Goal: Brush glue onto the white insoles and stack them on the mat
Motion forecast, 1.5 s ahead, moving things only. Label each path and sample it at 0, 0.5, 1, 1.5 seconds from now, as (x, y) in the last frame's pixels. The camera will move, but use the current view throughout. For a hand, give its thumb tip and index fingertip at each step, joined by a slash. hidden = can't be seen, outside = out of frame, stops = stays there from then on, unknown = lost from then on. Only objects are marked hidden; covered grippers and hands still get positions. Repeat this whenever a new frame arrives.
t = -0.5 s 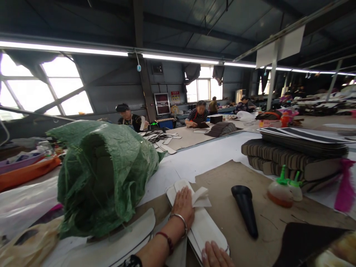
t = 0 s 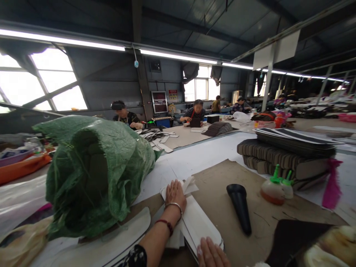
white fabric strips: (188, 187) (181, 187) hidden hidden
left hand: (183, 195)/(180, 183) (173, 195)/(175, 194) unknown

